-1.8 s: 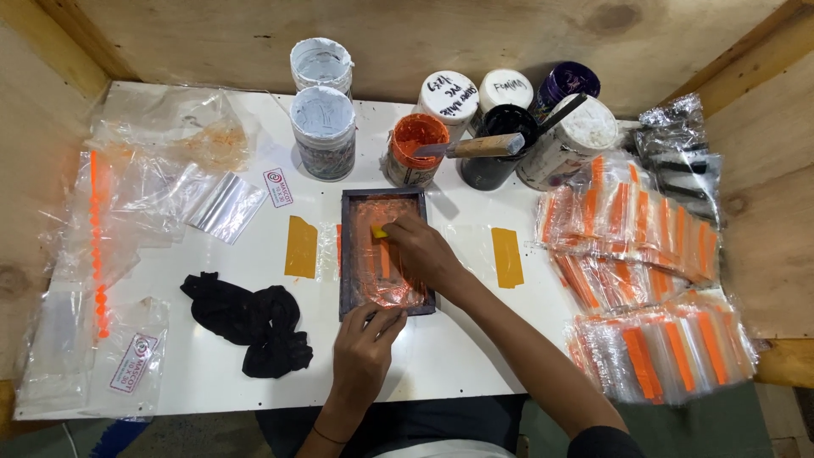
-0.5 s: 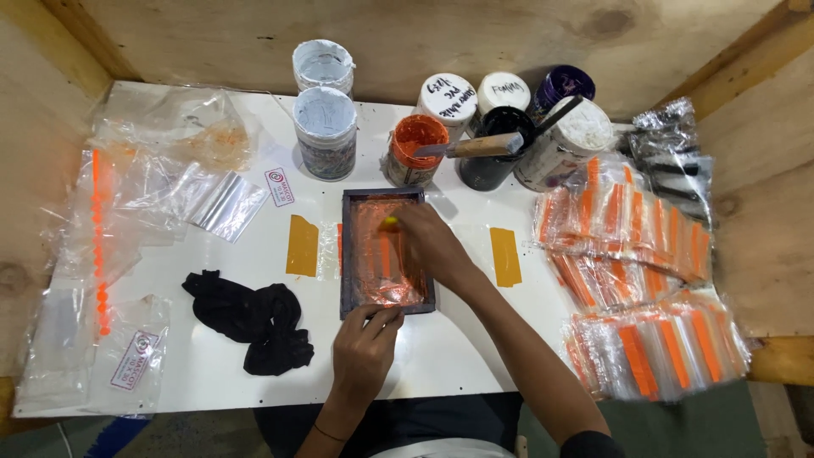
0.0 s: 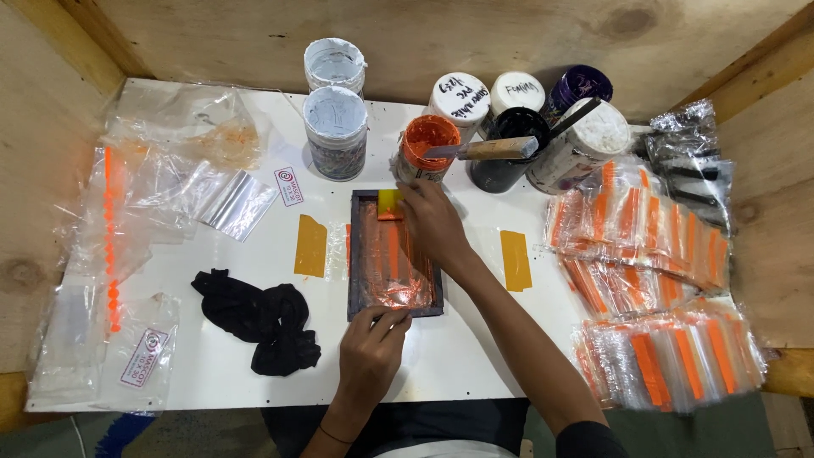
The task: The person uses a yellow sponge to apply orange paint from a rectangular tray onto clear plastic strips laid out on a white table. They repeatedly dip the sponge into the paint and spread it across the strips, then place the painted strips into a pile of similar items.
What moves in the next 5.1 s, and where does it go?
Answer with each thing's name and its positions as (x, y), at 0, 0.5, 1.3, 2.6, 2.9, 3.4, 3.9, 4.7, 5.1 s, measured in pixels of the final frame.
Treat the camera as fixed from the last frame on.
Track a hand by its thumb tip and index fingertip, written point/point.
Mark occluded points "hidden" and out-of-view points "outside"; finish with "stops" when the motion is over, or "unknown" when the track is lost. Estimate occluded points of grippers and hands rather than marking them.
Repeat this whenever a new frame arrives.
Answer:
dark rectangular screen-printing frame with orange paint: (394, 254) (396, 255) (393, 254) (395, 254) (401, 253) (447, 248) (435, 254) stops
small yellow sponge squeegee: (389, 204) (444, 204) stops
left hand: (406, 317)/(407, 319) (358, 263)/(358, 265) (329, 240)/(331, 228) (331, 248)/(332, 230) stops
right hand: (402, 204)/(399, 183) (420, 234)/(432, 205) (426, 234)/(432, 213) (427, 234)/(434, 215) (433, 231)/(438, 211) (478, 230)/(481, 208) (466, 233)/(470, 213) stops

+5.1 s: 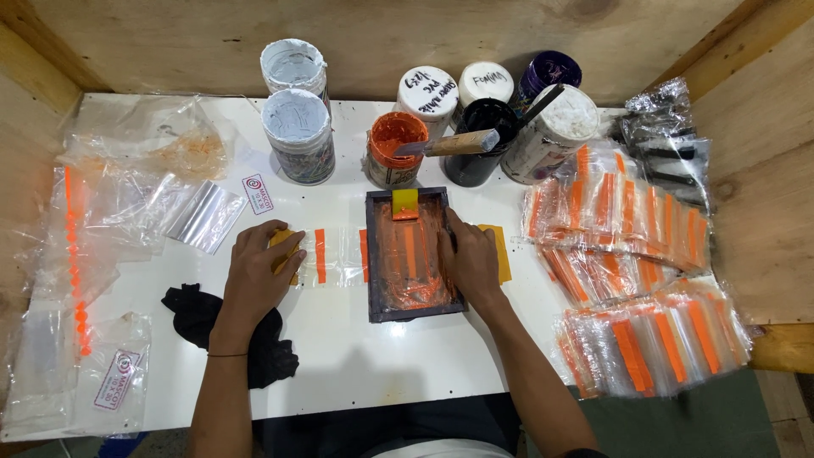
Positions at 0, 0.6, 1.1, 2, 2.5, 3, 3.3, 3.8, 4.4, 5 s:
small yellow sponge squeegee: (404, 204) (404, 204) (404, 204) (409, 219) (412, 241) (416, 268) (421, 283) (422, 223) (420, 238) (421, 285)
left hand: (301, 251)/(302, 236) (412, 317)/(417, 309) (410, 323)/(418, 310) (411, 322)/(417, 310) (412, 321)/(419, 308) (415, 323)/(418, 309) (417, 323)/(417, 310) (413, 316)/(419, 311) (412, 321)/(416, 309) (414, 325)/(417, 309)
right hand: (442, 231)/(448, 210) (440, 229)/(449, 207) (437, 214)/(440, 197) (418, 236)/(408, 218) (421, 249)/(411, 238) (425, 285)/(416, 264) (431, 293)/(421, 280) (424, 230)/(419, 216) (424, 250)/(421, 238) (432, 298)/(423, 281)

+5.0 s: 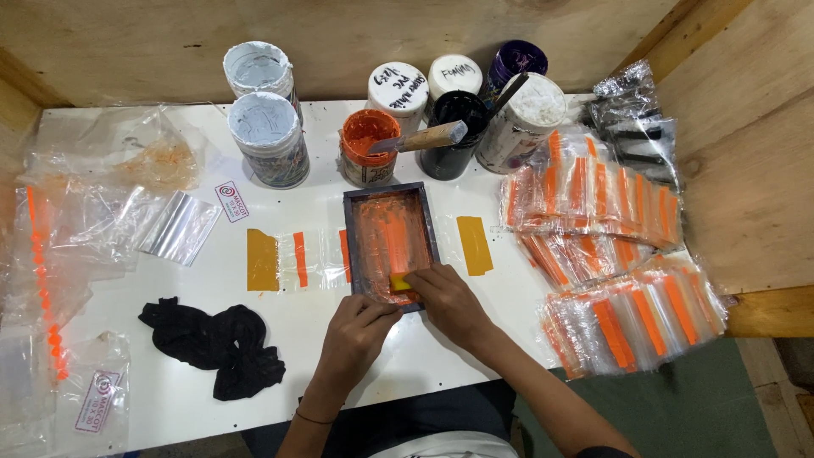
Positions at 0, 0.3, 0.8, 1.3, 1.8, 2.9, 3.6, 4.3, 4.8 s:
small yellow sponge squeegee: (401, 282) (392, 265) (386, 218) (392, 257) (398, 287) (387, 200) stops
left hand: (397, 323)/(399, 307) (394, 316)/(397, 308) (395, 317)/(398, 310) (396, 320)/(399, 308) (400, 324)/(399, 305) (394, 316)/(396, 312) (281, 241)/(281, 234) stops
right hand: (415, 295)/(404, 278) (393, 278)/(388, 262) (400, 221)/(386, 211) (402, 274)/(395, 256) (412, 301)/(399, 282) (416, 209)/(427, 188) (417, 220)/(420, 198) stops

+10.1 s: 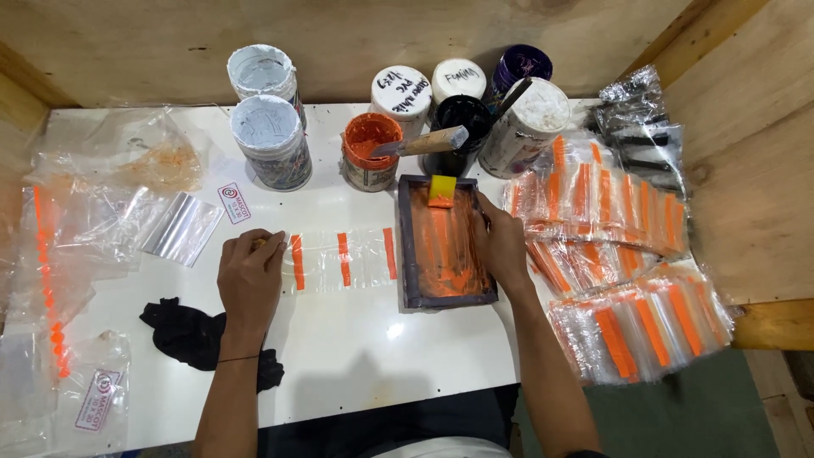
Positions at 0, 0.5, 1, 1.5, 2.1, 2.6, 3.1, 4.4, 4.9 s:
small yellow sponge squeegee: (441, 191) (441, 191) (441, 191) (441, 191) (441, 191) (441, 191) (441, 191) (429, 217) (430, 236)
left hand: (281, 241)/(280, 236) (282, 239)/(279, 235) (282, 239)/(280, 236) (282, 240)/(279, 235) (280, 236)/(276, 230) (419, 303)/(427, 296) (427, 313)/(442, 307) stops
right hand: (473, 213)/(472, 189) (464, 214)/(465, 193) (465, 215)/(466, 194) (466, 217)/(467, 196) (464, 217)/(467, 195) (467, 218)/(468, 193) (465, 209)/(466, 190) (428, 226)/(429, 221) (441, 247)/(433, 237)

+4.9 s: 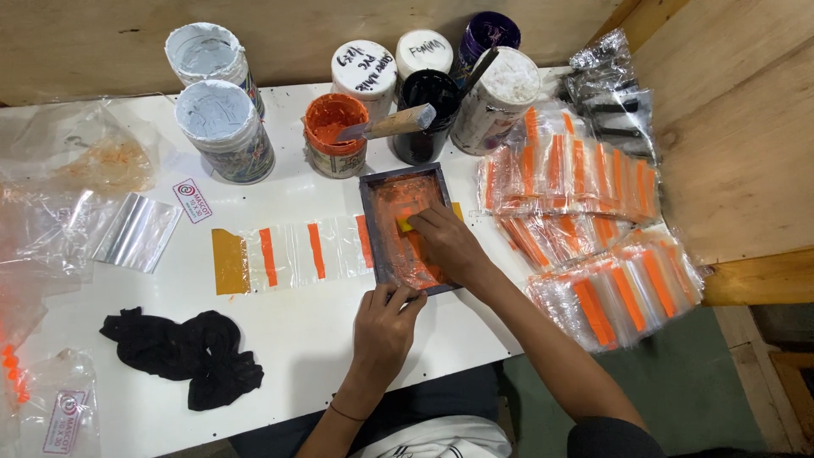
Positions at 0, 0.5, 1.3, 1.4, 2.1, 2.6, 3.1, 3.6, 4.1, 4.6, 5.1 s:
small yellow sponge squeegee: (404, 224) (411, 245) (423, 236) (420, 210) (404, 188) stops
left hand: (410, 299)/(422, 294) (413, 302)/(422, 293) (406, 299)/(422, 296) (407, 298)/(422, 297) (407, 300)/(421, 295) (411, 301)/(416, 295) (238, 229)/(234, 224) stops
right hand: (417, 233)/(408, 224) (420, 259)/(414, 246) (431, 239)/(416, 241) (429, 216)/(417, 218) (415, 185)/(409, 162) (437, 188)/(438, 166) stops

